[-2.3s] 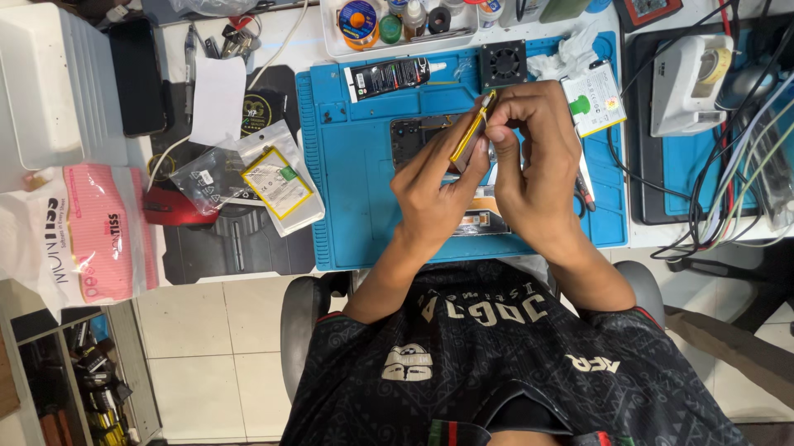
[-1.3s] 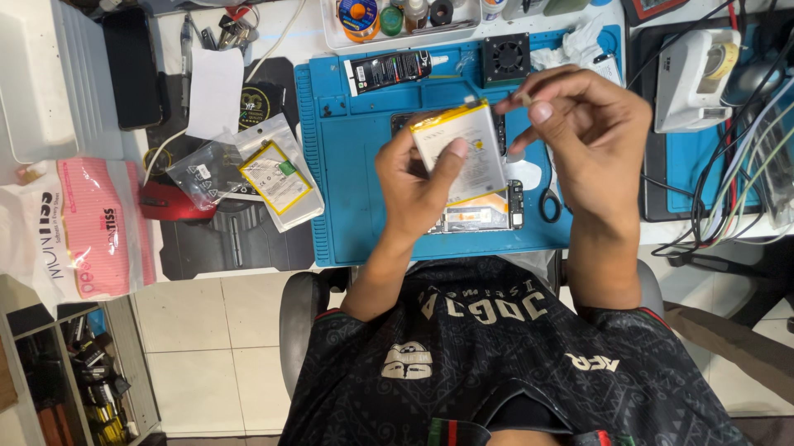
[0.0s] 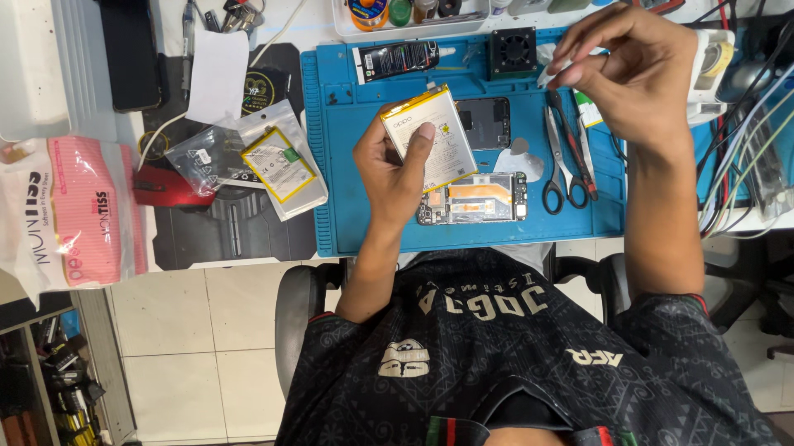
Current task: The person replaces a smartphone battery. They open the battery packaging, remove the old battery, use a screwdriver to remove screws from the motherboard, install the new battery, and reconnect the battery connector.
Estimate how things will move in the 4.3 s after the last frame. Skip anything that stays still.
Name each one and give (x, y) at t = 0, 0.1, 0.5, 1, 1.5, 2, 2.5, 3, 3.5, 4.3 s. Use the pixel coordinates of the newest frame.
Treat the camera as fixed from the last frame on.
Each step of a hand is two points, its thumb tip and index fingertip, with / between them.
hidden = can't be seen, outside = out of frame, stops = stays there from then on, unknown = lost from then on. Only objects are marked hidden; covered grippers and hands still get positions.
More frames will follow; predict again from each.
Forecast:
white phone battery with yellow edges: (429, 139) (429, 139) (426, 136) (410, 133) (389, 128) (444, 125) (460, 125) (432, 121) (444, 133) (447, 146)
left hand: (428, 127)/(423, 108) (426, 127)/(421, 108) (422, 125)/(417, 107) (405, 122)/(401, 105) (383, 116)/(378, 104) (447, 114)/(443, 94) (465, 115)/(462, 91) (444, 115)/(439, 81) (479, 132)/(455, 126) (488, 152)/(469, 143)
right hand: (563, 66)/(583, 53) (562, 63)/(580, 59) (568, 52)/(592, 36) (500, 64)/(507, 56) (435, 82)/(428, 77) (402, 120)/(396, 91) (412, 86)/(407, 75) (483, 57)/(470, 60) (498, 117)/(491, 110) (502, 138)/(496, 134)

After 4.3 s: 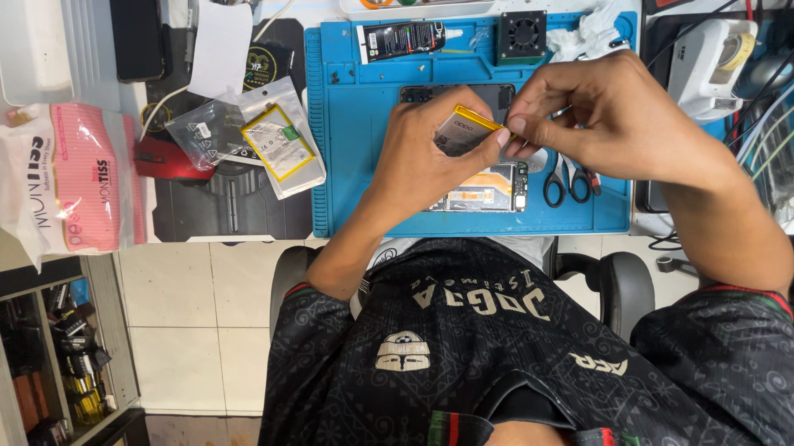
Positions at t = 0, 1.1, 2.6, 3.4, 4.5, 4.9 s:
white phone battery with yellow edges: (466, 131) (463, 136) (425, 94) (544, 113) (543, 140) (558, 97)
opened smartphone body with orange flex cable: (475, 188) (475, 188) (475, 188) (473, 183) (493, 148) (490, 75)
left hand: (510, 139)/(490, 129) (499, 143)/(479, 134) (424, 71)/(416, 65) (427, 210)/(422, 140) (462, 140)/(468, 74) (488, 74)/(472, 31)
right hand: (524, 126)/(517, 122) (515, 129)/(509, 128) (459, 103)/(441, 78) (547, 124)/(538, 96) (549, 149)/(542, 121) (554, 109)/(569, 73)

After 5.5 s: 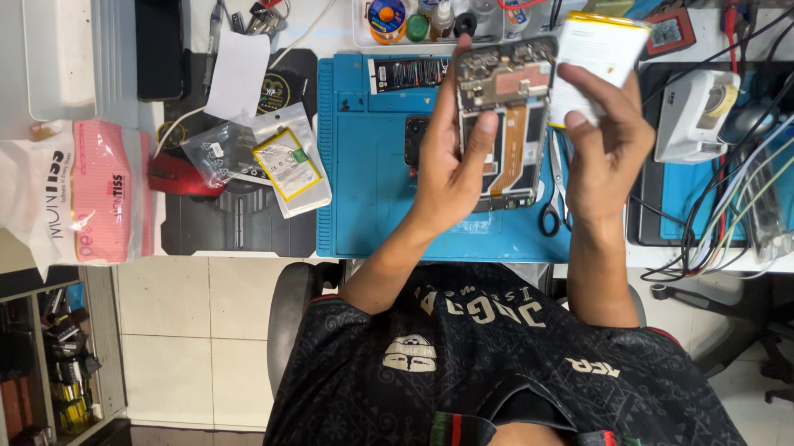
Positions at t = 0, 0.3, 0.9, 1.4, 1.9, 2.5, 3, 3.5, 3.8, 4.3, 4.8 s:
white phone battery with yellow edges: (597, 68) (570, 60) (543, 57) (532, 68) (589, 68) (587, 56) (596, 54) (618, 61) (617, 64) (620, 70) (625, 61)
opened smartphone body with orange flex cable: (501, 124) (515, 124) (495, 114) (491, 129) (525, 127) (528, 127) (524, 121) (537, 122) (539, 121) (543, 124) (546, 114)
left hand: (493, 113)/(466, 52) (505, 124)/(467, 53) (479, 109)/(446, 50) (479, 123)/(466, 80) (513, 120)/(492, 56) (518, 112)/(504, 62) (528, 105)/(510, 69) (541, 107)/(524, 78) (545, 109)/(526, 81) (548, 110)/(531, 77) (556, 107)/(536, 79)
right hand: (568, 115)/(572, 88) (520, 116)/(532, 90) (501, 114)/(509, 90) (501, 122)/(503, 102) (541, 116)/(546, 96) (543, 109)/(544, 93) (541, 111)/(543, 84) (553, 106)/(557, 86) (555, 108)/(558, 89) (557, 107)/(564, 90) (562, 102)/(566, 87)

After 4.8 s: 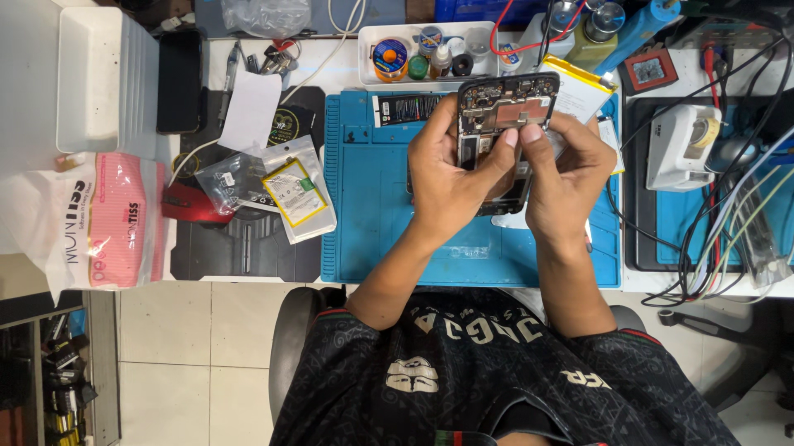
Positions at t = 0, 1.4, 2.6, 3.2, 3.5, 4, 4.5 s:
white phone battery with yellow edges: (577, 94) (562, 113) (583, 109) (567, 108) (557, 122) (457, 227) (462, 234)
opened smartphone body with orange flex cable: (504, 141) (489, 150) (514, 161) (512, 171) (461, 157) (402, 162) (403, 166)
left hand: (516, 134)/(497, 110) (487, 119)/(480, 85) (505, 128)/(501, 89) (519, 135)/(511, 111) (443, 120)/(443, 103) (383, 118)/(394, 109) (388, 122)/(396, 115)
right hand: (524, 130)/(527, 117) (511, 146)/(517, 134) (546, 137)/(537, 138) (541, 136)/(531, 146) (552, 127)/(546, 122) (453, 246)/(456, 196) (481, 200)/(477, 192)

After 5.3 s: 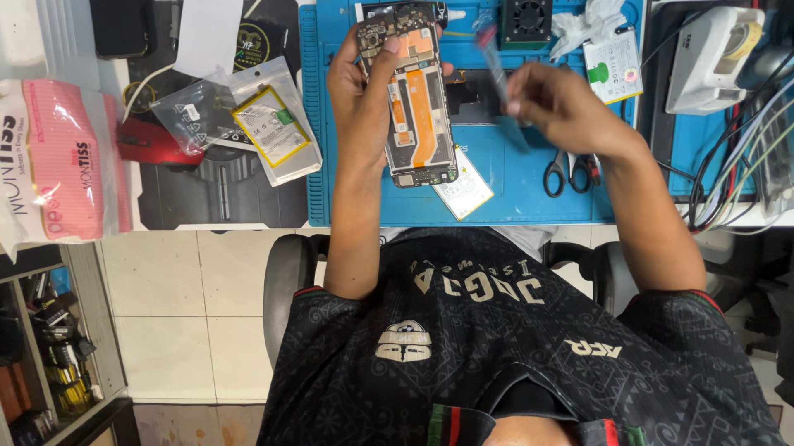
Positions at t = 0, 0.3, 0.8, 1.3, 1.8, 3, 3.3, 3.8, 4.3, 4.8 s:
opened smartphone body with orange flex cable: (409, 95) (418, 102) (452, 157) (355, 139) (354, 146) (431, 142) (463, 140) (482, 140) stops
silver screwdriver with red cap: (498, 74) (514, 33) (522, 28) (519, 32) (519, 43) (560, 31) (610, 13) outside outside outside
thin metal pry card: (512, 131) (479, 112) hidden hidden hidden (343, 99) stops
left hand: (396, 41)/(411, 23) (406, 45)/(417, 30) (475, 118)/(479, 105) (355, 94)/(351, 86) (350, 98)/(341, 77) (441, 90)/(453, 56) (469, 87)/(481, 63) (480, 89)/(490, 64) (477, 82)/(488, 57) (483, 78)/(493, 56)
right hand: (513, 113)/(513, 102) (498, 76)/(505, 44) (502, 82)/(515, 40) (497, 76)/(512, 44) (493, 81)/(509, 53) (521, 74)/(540, 42) (547, 64)/(584, 26) (583, 60)/(628, 4) (592, 54)/outside (603, 34)/outside

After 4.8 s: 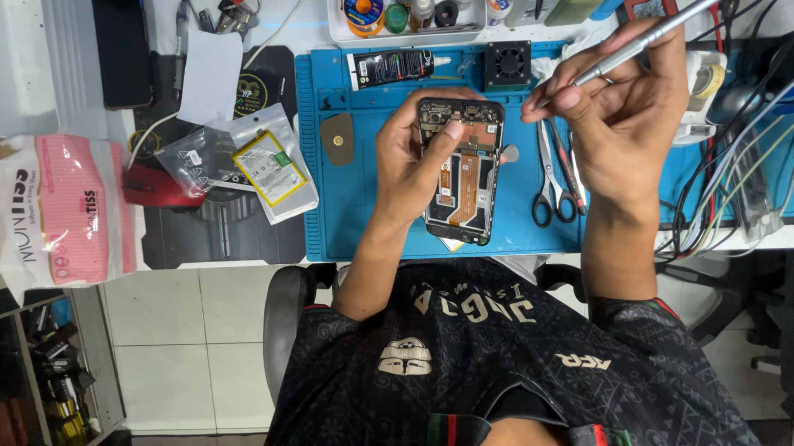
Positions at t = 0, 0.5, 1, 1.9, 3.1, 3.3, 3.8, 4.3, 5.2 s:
opened smartphone body with orange flex cable: (460, 171) (464, 167) (482, 181) (490, 174) (484, 185) (476, 182) (408, 188) (378, 198) (356, 200)
silver screwdriver with red cap: (627, 52) (641, 51) (638, 54) (643, 84) (641, 89) (637, 80) (558, 95) (514, 100) (556, 109)
left hand: (461, 120)/(469, 101) (465, 122)/(470, 105) (499, 175)/(510, 144) (506, 165)/(515, 127) (499, 168)/(503, 125) (486, 148)/(490, 115) (416, 147)/(403, 122) (381, 159)/(359, 138) (463, 145)/(464, 129)
right hand: (562, 84)/(608, 39) (561, 83)/(610, 54) (556, 85)/(606, 50) (548, 99)/(602, 84) (556, 107)/(609, 85) (552, 103)/(604, 74) (497, 117)/(531, 97) (462, 129)/(488, 105) (495, 125)/(528, 105)

